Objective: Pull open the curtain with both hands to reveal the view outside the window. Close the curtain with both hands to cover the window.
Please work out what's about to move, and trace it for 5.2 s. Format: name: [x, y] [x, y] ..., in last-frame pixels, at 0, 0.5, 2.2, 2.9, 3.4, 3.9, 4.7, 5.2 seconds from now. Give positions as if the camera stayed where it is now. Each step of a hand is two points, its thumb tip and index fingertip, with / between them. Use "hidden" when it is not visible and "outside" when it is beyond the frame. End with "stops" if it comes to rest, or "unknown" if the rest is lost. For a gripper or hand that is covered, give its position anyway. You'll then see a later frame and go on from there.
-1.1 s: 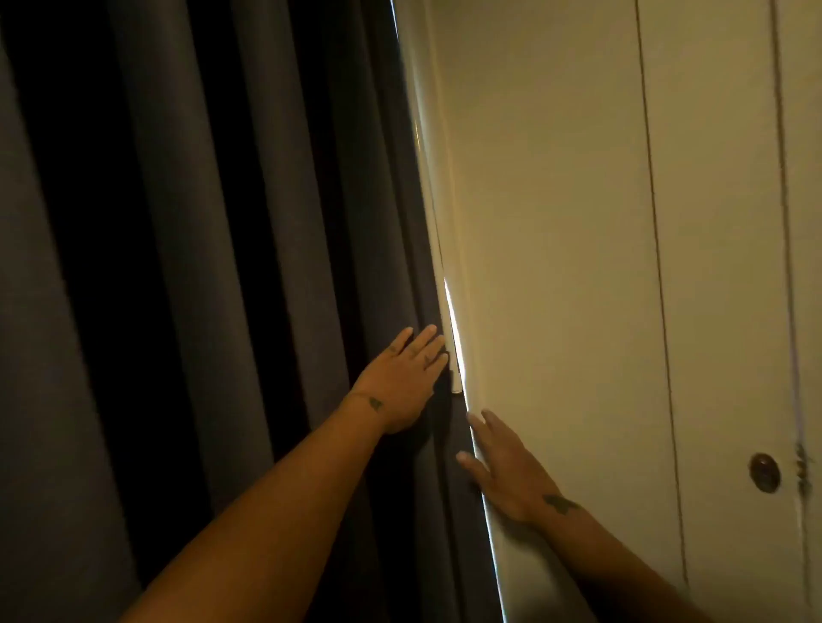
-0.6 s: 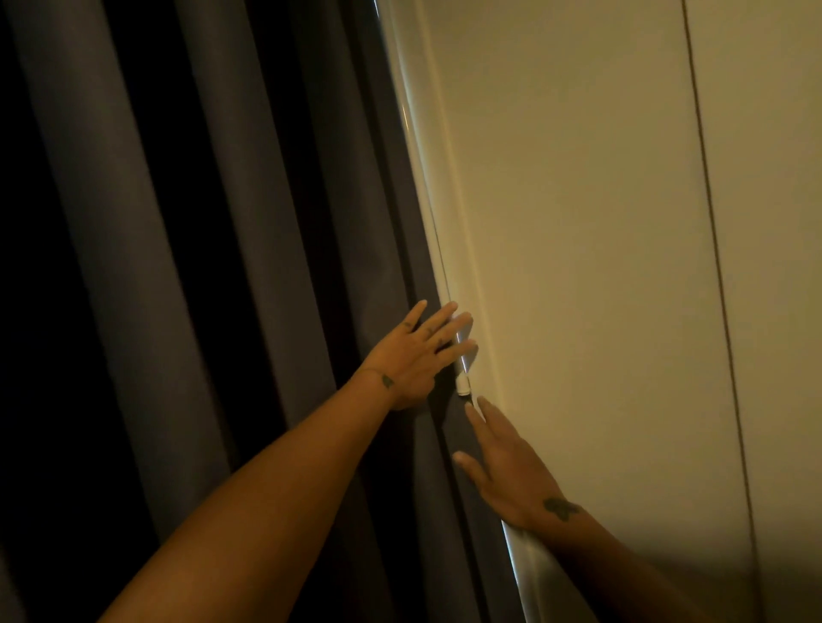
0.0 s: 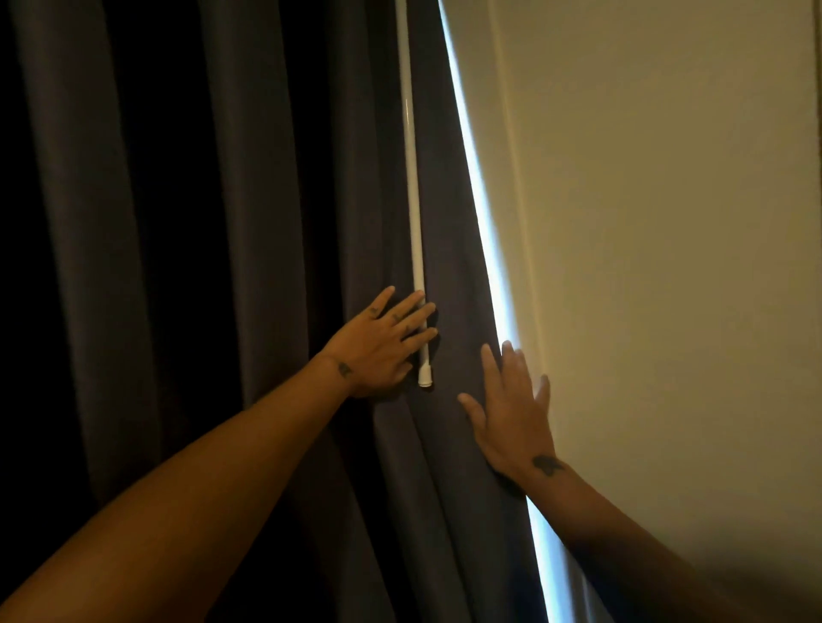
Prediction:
dark gray curtain: [276, 308] [238, 328] outside hidden hidden hidden hidden hidden
left hand: [417, 358]/[442, 317] [375, 360]/[401, 306] [219, 360]/[196, 337] outside unknown
right hand: [461, 388]/[486, 341] [391, 411]/[411, 368] [244, 494]/[287, 405] outside unknown

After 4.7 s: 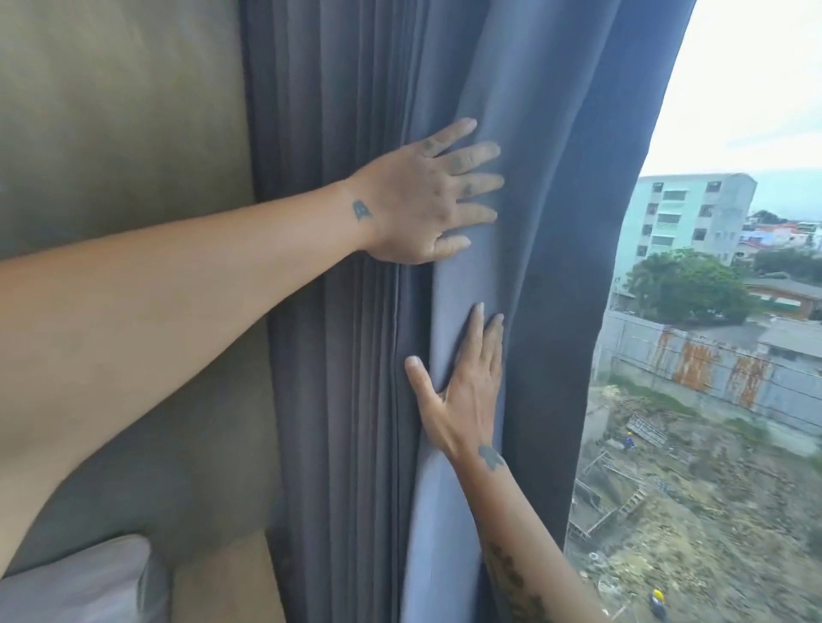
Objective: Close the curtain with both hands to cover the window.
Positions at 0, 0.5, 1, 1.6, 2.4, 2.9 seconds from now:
dark gray curtain: [437, 302] [369, 263] [314, 242] [295, 235] [273, 221] [262, 213]
left hand: [452, 241]/[453, 216] [357, 232]/[363, 215] [309, 215]/[322, 197] [291, 206]/[304, 185] [267, 208]/[276, 189] [251, 201]/[260, 184]
right hand: [410, 352]/[482, 300] [351, 308]/[382, 275] [301, 280]/[328, 253] [283, 263]/[303, 244] [267, 255]/[281, 240] [248, 247]/[261, 233]

